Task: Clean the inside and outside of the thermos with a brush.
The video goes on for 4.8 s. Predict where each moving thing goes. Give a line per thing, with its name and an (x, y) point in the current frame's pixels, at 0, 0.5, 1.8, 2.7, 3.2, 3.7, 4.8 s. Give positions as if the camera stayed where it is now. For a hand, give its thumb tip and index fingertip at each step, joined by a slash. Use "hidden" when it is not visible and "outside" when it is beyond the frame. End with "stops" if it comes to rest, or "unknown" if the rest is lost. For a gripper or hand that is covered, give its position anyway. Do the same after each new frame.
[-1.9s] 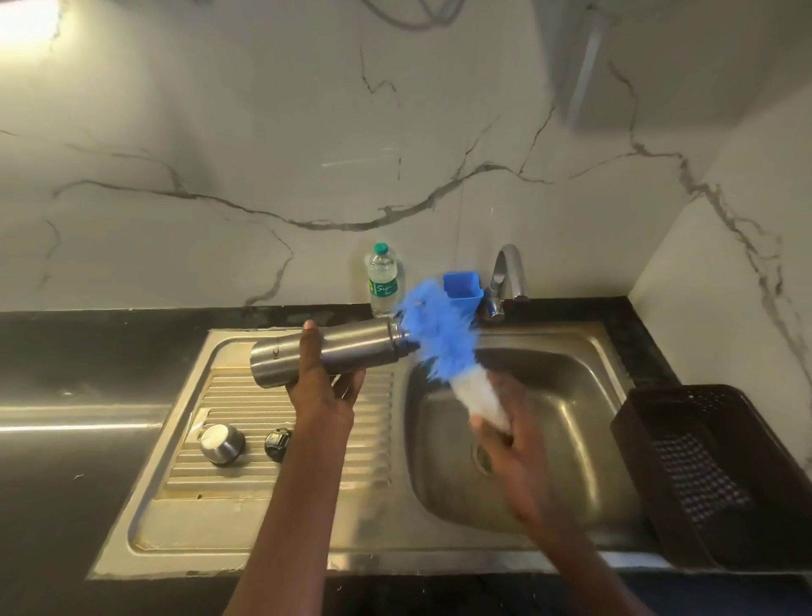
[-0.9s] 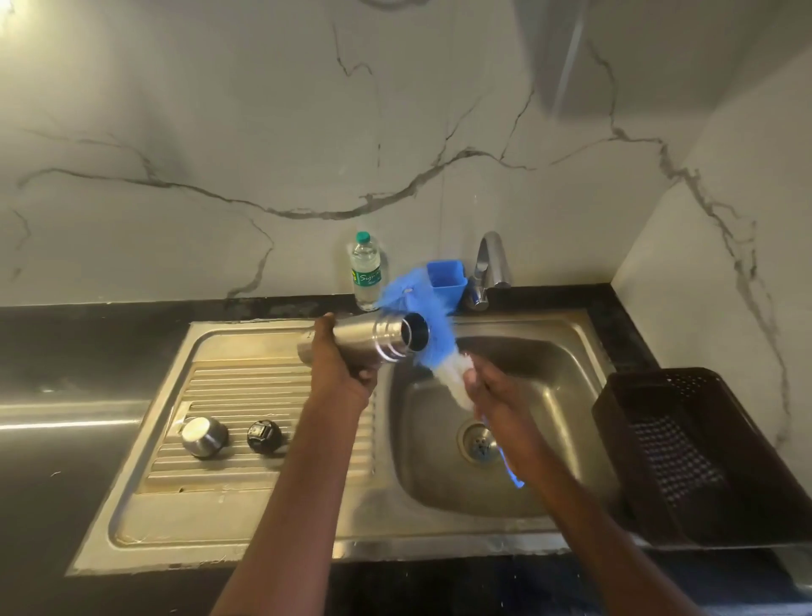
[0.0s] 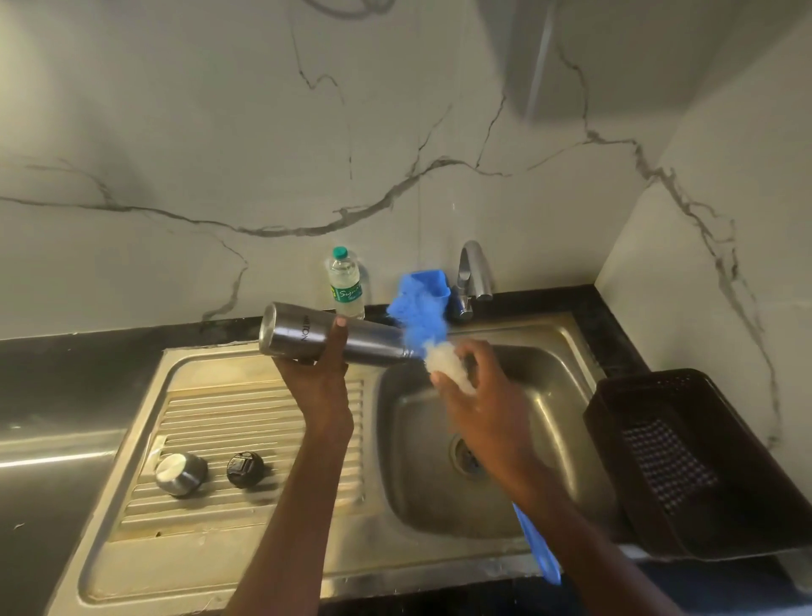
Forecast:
stainless steel thermos: (340, 338) (336, 351) (355, 393) (345, 396) (353, 404) (361, 412) (359, 371)
blue and white bottle brush: (443, 359) (426, 363) (429, 334) (413, 367) (418, 401) (428, 375) (439, 330)
left hand: (347, 324)/(298, 321) (330, 326)/(296, 350) (313, 341)/(375, 370) (324, 338)/(351, 333) unknown
right hand: (437, 370)/(456, 351) (438, 395)/(425, 347) (445, 351)/(439, 317) (423, 382)/(421, 345) (435, 396)/(424, 369) (433, 388)/(432, 362) (442, 338)/(441, 309)

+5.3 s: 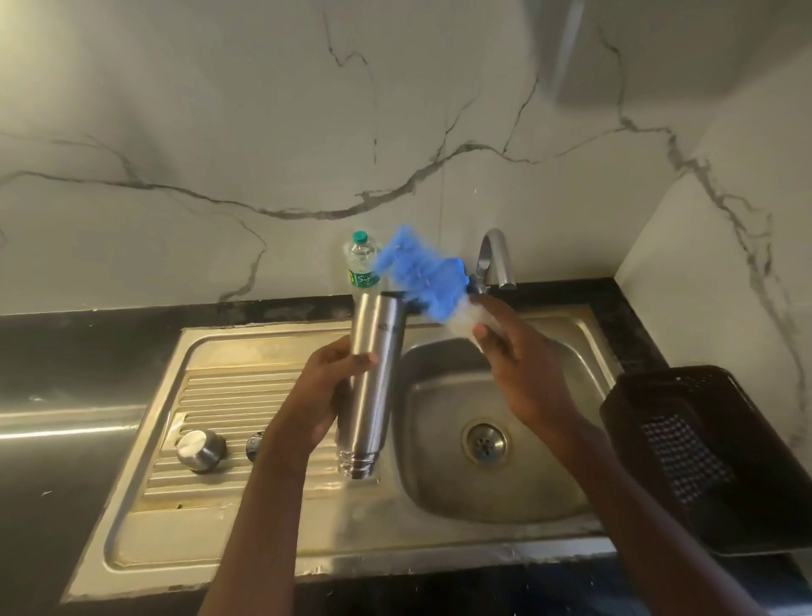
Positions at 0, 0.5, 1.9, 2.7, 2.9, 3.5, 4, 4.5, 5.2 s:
stainless steel thermos: (370, 381) (369, 396) (341, 338) (343, 391) (361, 403) (363, 382) (305, 394) (105, 359) (138, 380)
blue and white bottle brush: (469, 319) (452, 319) (406, 404) (379, 409) (410, 352) (419, 387) (355, 369) (304, 391) (260, 411)
left hand: (379, 365)/(384, 350) (362, 354)/(384, 356) (330, 333)/(297, 328) (320, 343)/(357, 362) (313, 342)/(365, 378) (363, 342)/(385, 358) (259, 346)/(312, 348) (120, 338)/(80, 334) (166, 373)/(115, 355)
right hand: (481, 327)/(477, 297) (468, 315)/(458, 296) (414, 400)/(397, 419) (392, 409)/(381, 375) (413, 371)/(407, 339) (427, 396)/(417, 369) (363, 367)/(350, 344) (307, 388)/(302, 389) (263, 406)/(261, 410)

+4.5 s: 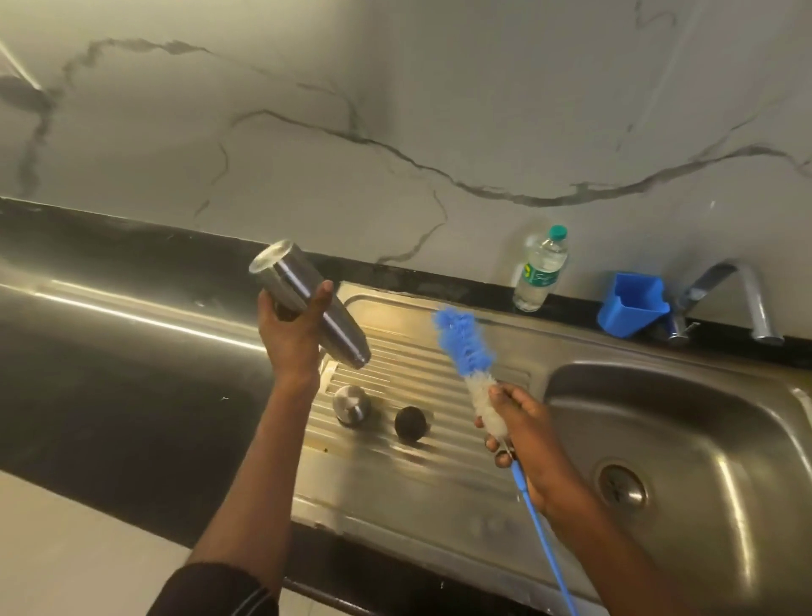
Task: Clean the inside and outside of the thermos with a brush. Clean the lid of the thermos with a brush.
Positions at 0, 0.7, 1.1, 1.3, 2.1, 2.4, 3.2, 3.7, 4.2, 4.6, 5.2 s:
stainless steel thermos: (311, 305) (324, 329) stops
blue and white bottle brush: (482, 389) (430, 393) (422, 398) (424, 401) (531, 417) (626, 393) (799, 402) outside outside outside (756, 389)
steel thermos cup lid: (351, 405) (351, 405) (351, 405) (351, 405) (418, 360) (522, 332) (702, 307) (725, 320) (729, 332) (727, 325) (669, 296)
left hand: (334, 290)/(295, 276) (352, 330)/(309, 299) (357, 337)/(318, 308) (346, 347)/(307, 323) (406, 342)/(423, 352) (540, 303)/(546, 309) (734, 283)/(724, 297) (753, 309)/(751, 320) (755, 317)/(748, 332) (748, 311)/(762, 319) (704, 270)/(701, 289)
right hand: (488, 387)/(478, 385) (436, 389)/(429, 392) (428, 395)/(423, 397) (430, 398)/(425, 397) (527, 434)/(534, 400) (628, 412)/(633, 377) (808, 411)/(804, 389) outside outside outside (775, 395)/(784, 373)

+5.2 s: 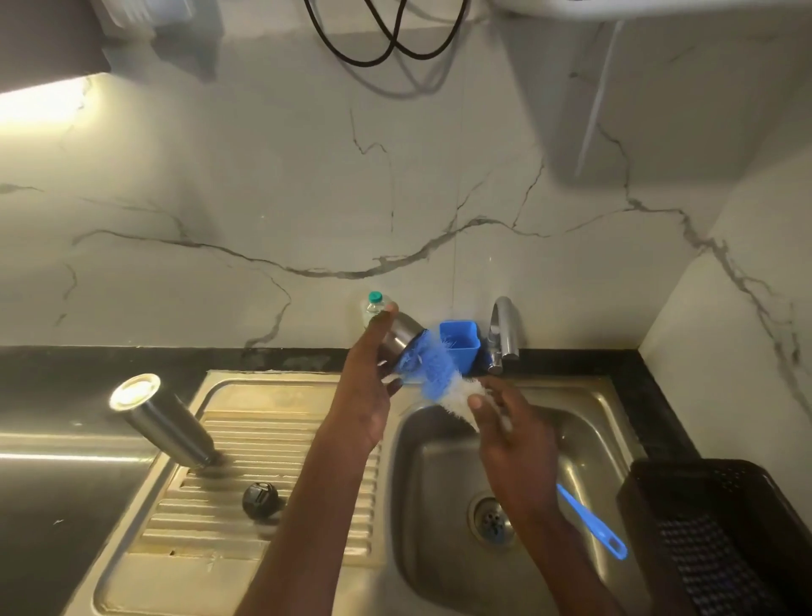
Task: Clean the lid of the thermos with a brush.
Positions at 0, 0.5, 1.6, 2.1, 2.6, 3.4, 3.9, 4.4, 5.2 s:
blue and white bottle brush: (464, 398) (454, 387) (453, 393) (477, 381) (461, 378) (441, 420) (454, 434) (454, 444) (466, 362)
steel thermos cup lid: (400, 337) (390, 328) (386, 306) (351, 323) (378, 341) (364, 362) (369, 341) (373, 344) (386, 378)
left hand: (398, 314)/(414, 328) (391, 311)/(394, 323) (373, 305)/(381, 303) (355, 326)/(349, 304) (376, 337)/(387, 337) (336, 315)/(379, 334) (296, 310)/(369, 325) (309, 308)/(376, 319) (368, 341)/(384, 334)
right hand: (475, 399)/(481, 381) (457, 396)/(468, 372) (464, 384)/(446, 407) (478, 377)/(475, 379) (439, 390)/(469, 355) (435, 432)/(440, 391) (452, 452)/(456, 413) (445, 456)/(457, 425) (468, 389)/(448, 336)

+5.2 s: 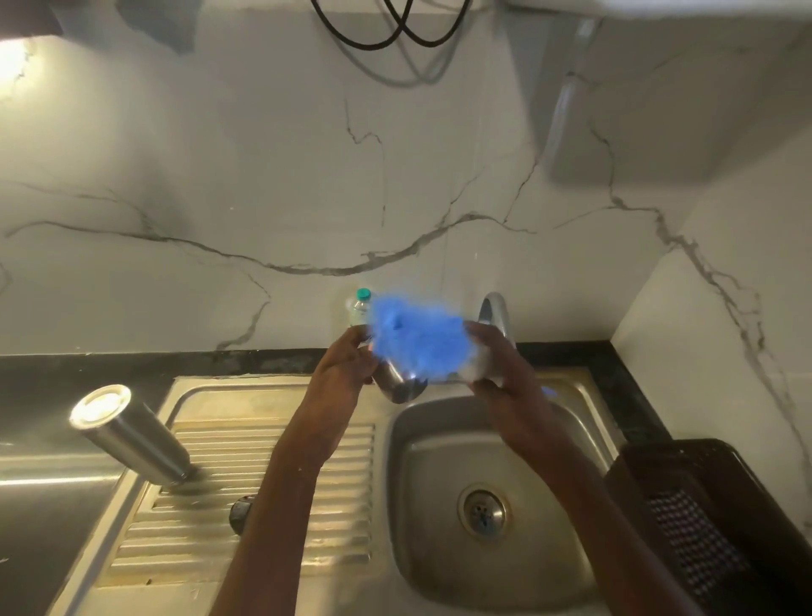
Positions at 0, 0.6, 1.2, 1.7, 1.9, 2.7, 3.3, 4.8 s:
blue and white bottle brush: (477, 359) (494, 361) (469, 402) (448, 405) (460, 429) (461, 384) (453, 394) (429, 389)
steel thermos cup lid: (400, 378) (396, 375) (392, 331) (418, 330) (388, 325) (393, 338) (397, 352) (378, 372)
left hand: (378, 341)/(393, 333) (308, 303)/(375, 318) (372, 325)/(374, 302) (412, 345)/(403, 299) (390, 345)/(381, 301) (337, 302)/(380, 314) (298, 298)/(382, 338) (317, 340)/(360, 327)
right hand: (478, 386)/(460, 334) (501, 382)/(475, 336) (467, 433)/(448, 391) (453, 419)/(424, 403) (468, 444)/(433, 433) (435, 394)/(460, 345) (431, 394)/(449, 356) (418, 401)/(437, 352)

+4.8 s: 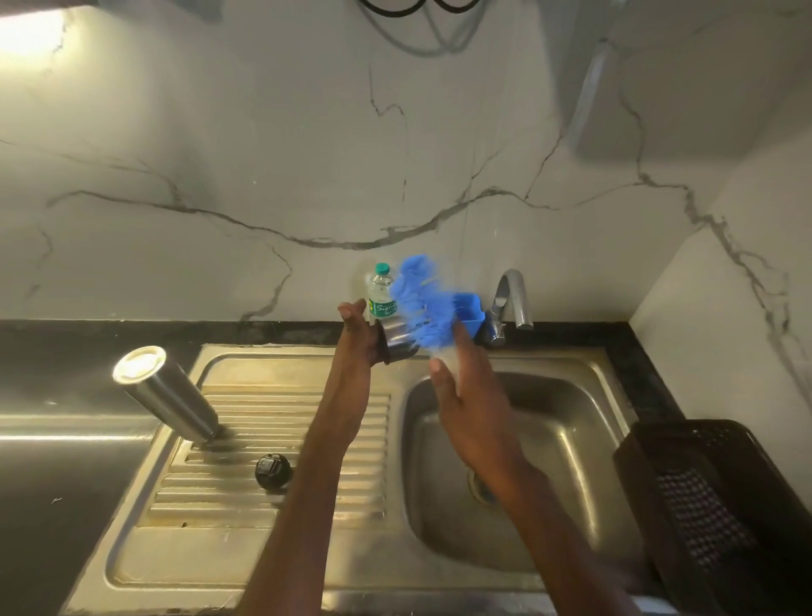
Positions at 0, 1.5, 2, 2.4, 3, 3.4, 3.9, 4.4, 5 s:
blue and white bottle brush: (445, 358) (459, 397) (470, 409) (460, 374) (462, 388) (483, 384) (481, 391) (465, 398) (480, 413)
steel thermos cup lid: (397, 339) (382, 332) (385, 335) (383, 342) (392, 351) (390, 352) (391, 354) (390, 351) (373, 365)
left hand: (340, 306)/(381, 297) (283, 287)/(378, 332) (299, 297)/(377, 343) (312, 298)/(381, 343) (320, 304)/(386, 352) (331, 302)/(382, 344) (342, 300)/(381, 328) (329, 297)/(382, 318) (328, 307)/(377, 327)
right hand: (435, 368)/(454, 323) (440, 401)/(468, 358) (453, 409)/(476, 368) (423, 375)/(453, 346) (425, 375)/(443, 363) (454, 374)/(480, 356) (453, 381)/(470, 357) (440, 399)/(443, 369) (465, 387)/(477, 351)

